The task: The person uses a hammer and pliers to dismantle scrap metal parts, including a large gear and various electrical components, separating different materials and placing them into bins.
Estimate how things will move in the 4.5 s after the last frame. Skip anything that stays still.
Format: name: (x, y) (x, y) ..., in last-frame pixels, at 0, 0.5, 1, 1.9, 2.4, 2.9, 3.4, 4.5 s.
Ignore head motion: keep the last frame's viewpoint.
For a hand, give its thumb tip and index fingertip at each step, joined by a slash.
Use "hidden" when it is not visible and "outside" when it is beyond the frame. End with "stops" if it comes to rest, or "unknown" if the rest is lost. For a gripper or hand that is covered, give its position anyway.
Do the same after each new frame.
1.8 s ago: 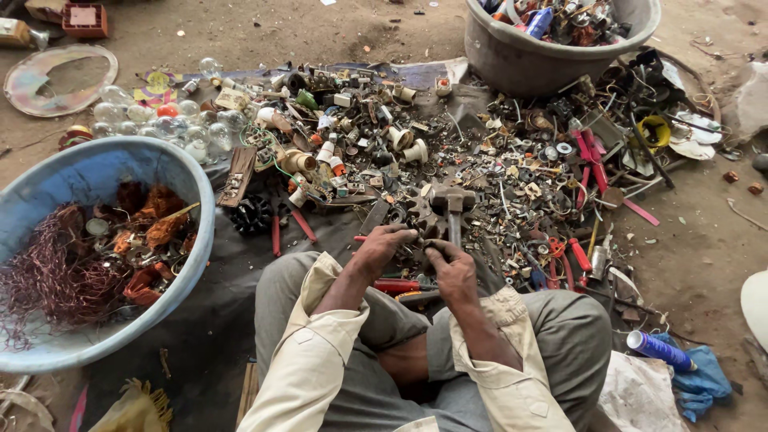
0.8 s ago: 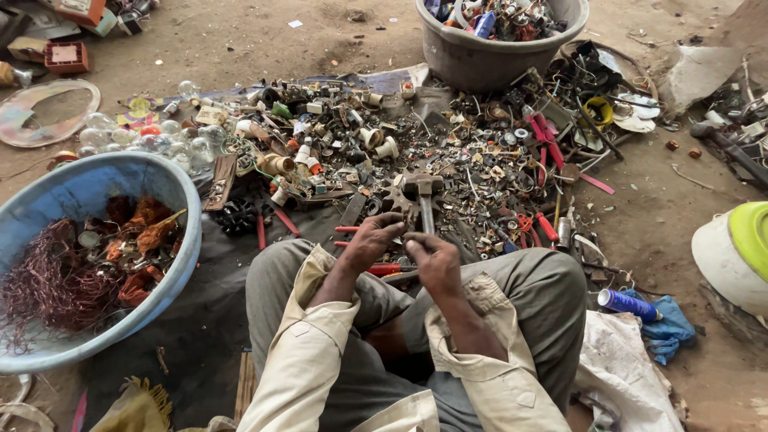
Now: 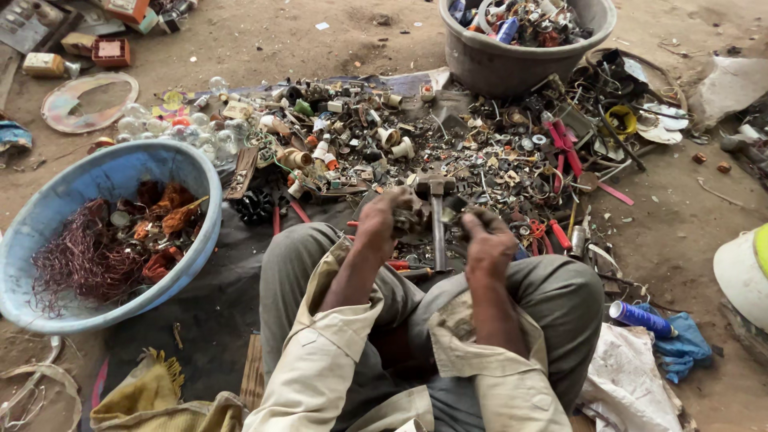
steel hammer: (437, 212) (437, 212) (437, 212) (421, 209) (425, 186) (414, 186) (411, 181) (416, 189)
small component with round silver metal cap: (406, 214) (372, 191) (367, 188) (393, 187) (384, 190) (384, 198) (387, 194) (385, 191)
left hand: (394, 191)/(406, 193) (357, 181)/(364, 181) (352, 178)/(361, 175) (380, 185)/(389, 179) (376, 189)/(373, 185) (378, 203)/(372, 195) (380, 198)/(369, 192) (381, 198)/(378, 188)
right hand: (466, 219)/(470, 213) (456, 210)/(459, 204) (454, 199)/(459, 195) (414, 226)/(418, 229) (417, 213)/(422, 213) (416, 219)/(430, 204) (416, 219)/(428, 201) (418, 218)/(425, 218)

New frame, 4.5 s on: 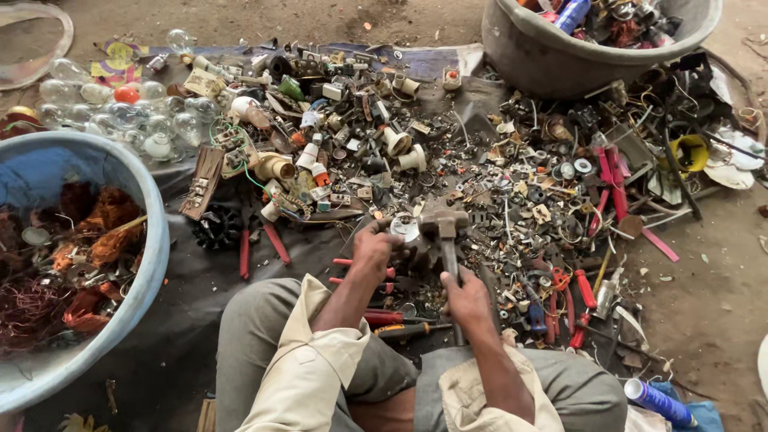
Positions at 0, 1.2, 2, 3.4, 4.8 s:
steel hammer: (449, 252) (466, 256) stops
red and black handled pliers: (384, 280) (384, 280) (384, 280) (414, 329) (434, 305)
small component with round silver metal cap: (404, 228) (418, 276) (401, 255) (398, 218) (400, 231)
left hand: (399, 238)/(396, 221) (412, 263)/(418, 263) (395, 242)/(393, 234) (380, 224)/(374, 205) (377, 205)/(381, 231)
right hand: (444, 275)/(450, 269) (434, 273)/(417, 265) (432, 258)/(419, 266) (418, 351)/(405, 332) (424, 338)/(417, 319)

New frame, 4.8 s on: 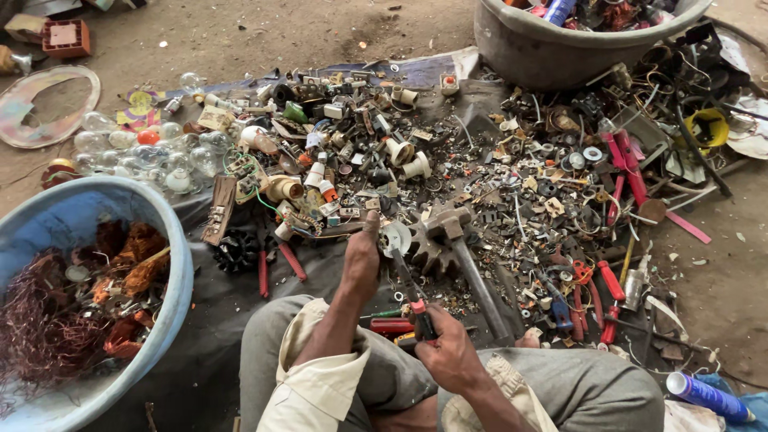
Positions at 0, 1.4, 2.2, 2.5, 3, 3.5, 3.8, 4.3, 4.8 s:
red and black handled pliers: (416, 307) (429, 308) (419, 306) (417, 303) (429, 317) (433, 313) (426, 317) (425, 332) (425, 309)
small component with round silver metal cap: (394, 239) (403, 242) (387, 233) (388, 231) (399, 245) (410, 254) (401, 243) (415, 243) (400, 238)
left hand: (368, 215)/(376, 241) (373, 228)/(384, 257) (358, 222)/(375, 254) (362, 224)/(377, 252) (387, 227)/(384, 248) (404, 231)/(392, 254) (388, 220)/(380, 252) (395, 226)/(387, 256) (379, 217)/(390, 241)
right hand: (423, 342)/(415, 324) (426, 325)/(427, 309) (416, 336)/(409, 306) (411, 341)/(402, 310) (436, 360)/(431, 348) (436, 332)/(430, 317) (430, 349)/(426, 343) (464, 369)/(460, 353) (438, 343)/(426, 311)

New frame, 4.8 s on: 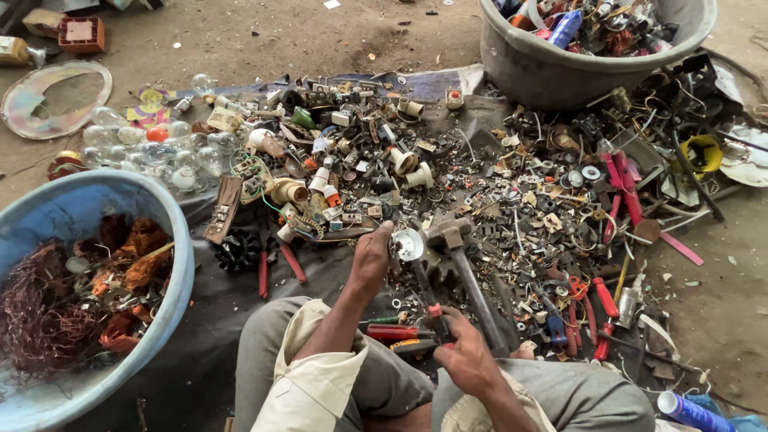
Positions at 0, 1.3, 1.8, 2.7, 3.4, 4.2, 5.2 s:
red and black handled pliers: (434, 310) (437, 319) (429, 296) (433, 303) (429, 290) (406, 319) (406, 319)
small component with round silver metal cap: (407, 245) (399, 287) (402, 251) (415, 251) (413, 244) (454, 283) (459, 281)
left hand: (387, 223)/(396, 248) (401, 262)/(394, 278) (393, 239)/(394, 260) (416, 242)/(400, 260) (401, 240)/(403, 241) (397, 247)/(398, 232) (405, 256)/(414, 273)
right hand: (440, 351)/(429, 318) (450, 362)/(430, 332) (436, 319)/(430, 302) (432, 339)/(427, 332) (429, 327)/(423, 310) (463, 272)/(462, 264) (470, 279)/(471, 275)

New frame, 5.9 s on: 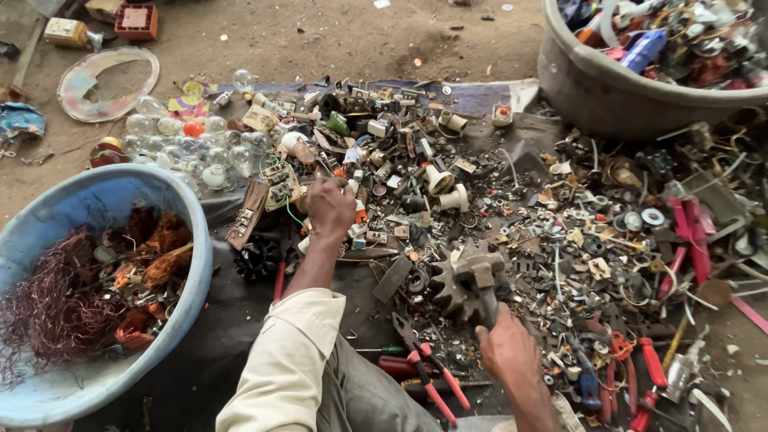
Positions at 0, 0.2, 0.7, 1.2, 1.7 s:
small brown rectangular component: hidden hidden hidden (368, 183) (387, 256)
left hand: (347, 189)/(344, 184) (364, 195)/(352, 205) (364, 208)/(369, 198) (351, 179)/(353, 184) (358, 191)/(359, 190)

